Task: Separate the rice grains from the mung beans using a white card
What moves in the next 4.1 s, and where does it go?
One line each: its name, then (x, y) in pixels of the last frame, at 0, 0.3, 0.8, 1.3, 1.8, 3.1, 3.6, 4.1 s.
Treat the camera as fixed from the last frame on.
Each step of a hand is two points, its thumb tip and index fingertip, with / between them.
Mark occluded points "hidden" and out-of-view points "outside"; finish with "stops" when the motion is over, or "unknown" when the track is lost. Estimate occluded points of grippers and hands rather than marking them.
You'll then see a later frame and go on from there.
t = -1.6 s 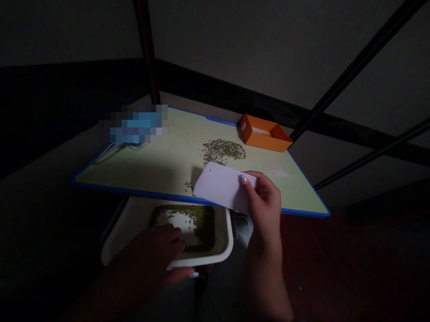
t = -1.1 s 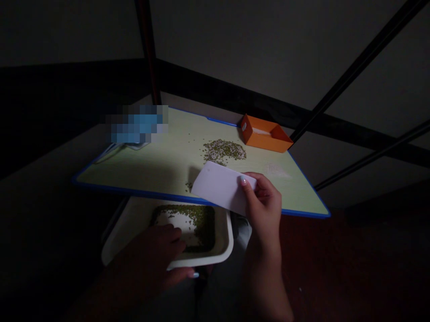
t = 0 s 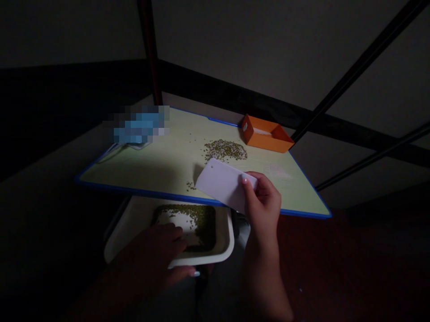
white card: (224, 184) (222, 186) (222, 186) (221, 184) (217, 184) (228, 185) (173, 193) (195, 187)
right hand: (243, 179)/(241, 178) (242, 180)/(240, 180) (243, 180)/(240, 181) (240, 178)/(238, 179) (237, 179)/(233, 179) (244, 188)/(240, 187) (171, 214)/(166, 202) (190, 209)/(185, 195)

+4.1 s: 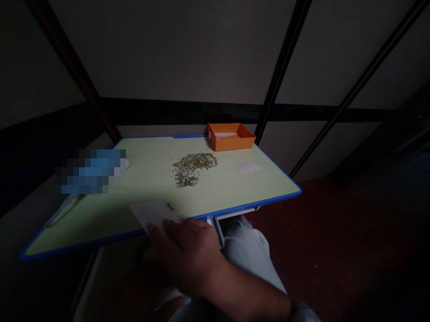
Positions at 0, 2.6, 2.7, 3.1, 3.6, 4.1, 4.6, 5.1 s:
white card: (156, 219) (207, 189) (201, 199) (189, 213) (206, 199) (201, 203) (208, 198) (209, 195)
right hand: (154, 244)/(147, 231) (226, 196)/(216, 193) (220, 202)/(210, 200) (208, 213)/(200, 213) (224, 201)/(217, 198) (215, 200)/(210, 200) (224, 194)/(218, 192) (222, 190)/(219, 190)

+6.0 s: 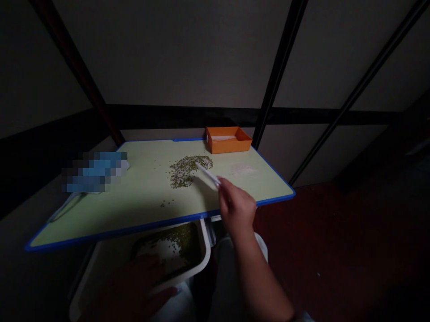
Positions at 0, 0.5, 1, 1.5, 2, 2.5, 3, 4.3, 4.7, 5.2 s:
white card: (209, 177) (218, 180) (230, 179) (229, 183) (217, 182) (217, 183) (199, 178) (184, 201) (192, 186) (189, 191)
left hand: (171, 290)/(168, 271) (172, 291)/(168, 273) (175, 292)/(166, 283) (152, 266)/(159, 247) (154, 251)/(148, 222) (156, 256)/(152, 220) (153, 250)/(144, 219) (154, 256)/(145, 223) stops
right hand: (222, 189)/(216, 180) (226, 187)/(219, 180) (236, 185)/(233, 180) (233, 187)/(230, 182) (226, 192)/(223, 186) (225, 193)/(220, 186) (217, 172)/(215, 180) (197, 183)/(194, 179) (210, 176)/(208, 173) (203, 178)/(203, 176)

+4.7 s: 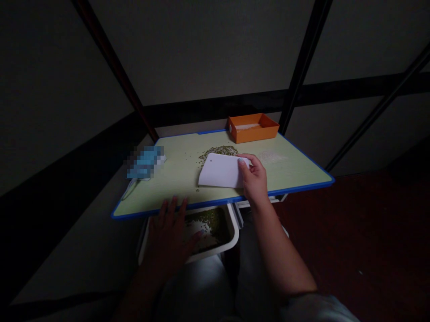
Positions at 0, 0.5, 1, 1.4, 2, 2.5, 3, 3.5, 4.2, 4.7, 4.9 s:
white card: (222, 171) (220, 175) (220, 176) (218, 177) (213, 179) (213, 181) (213, 181) (212, 181) (203, 185) (208, 188) (218, 178)
right hand: (239, 160)/(236, 158) (233, 163)/(231, 161) (231, 166)/(230, 166) (230, 167)/(229, 167) (226, 167)/(225, 168) (225, 170)/(224, 169) (225, 170)/(224, 170) (224, 170)/(224, 170) (215, 173)/(214, 173) (220, 174)/(219, 173) (231, 168)/(230, 169)

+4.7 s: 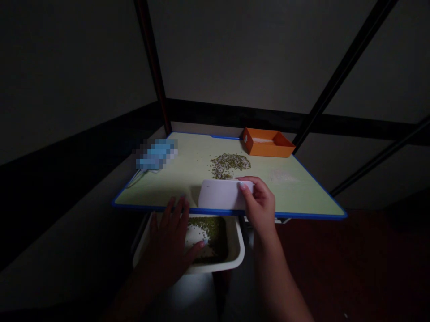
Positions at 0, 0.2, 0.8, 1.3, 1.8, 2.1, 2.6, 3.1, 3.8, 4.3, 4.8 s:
white card: (224, 195) (236, 187) (234, 185) (226, 186) (223, 189) (218, 195) (238, 186) (215, 187) (227, 187) (214, 188) (218, 192)
right hand: (240, 184)/(238, 183) (252, 179)/(249, 180) (251, 179)/(248, 182) (242, 179)/(239, 182) (238, 181)/(235, 182) (234, 185)/(231, 185) (253, 181)/(251, 184) (228, 190)/(223, 190) (239, 188)/(236, 187) (227, 189)/(222, 188) (233, 191)/(227, 191)

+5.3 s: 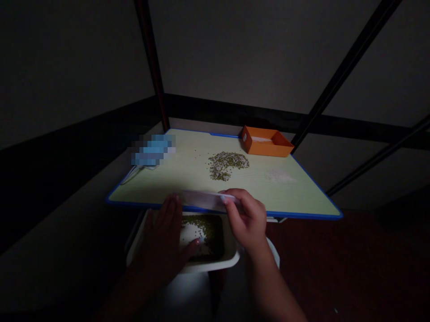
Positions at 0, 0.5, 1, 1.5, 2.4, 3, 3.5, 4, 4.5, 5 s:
white card: (206, 200) (181, 209) (206, 192) (230, 188) (242, 188) (261, 181) (283, 179) (230, 235) (213, 234) (218, 250)
left hand: (193, 234)/(180, 201) (188, 236)/(185, 210) (194, 234)/(181, 200) (193, 231)/(182, 198) (190, 229)/(181, 196) (185, 226)/(173, 197) (192, 226)/(177, 197) (191, 227)/(181, 198) (190, 219)/(189, 201) (133, 178)/(155, 179)
right hand: (225, 200)/(219, 201) (189, 228)/(183, 225) (202, 207)/(198, 198) (226, 202)/(221, 194) (239, 203)/(234, 193) (262, 195)/(255, 186) (306, 187)/(291, 187) (251, 222)/(244, 228) (231, 222)/(230, 228) (235, 233)/(237, 239)

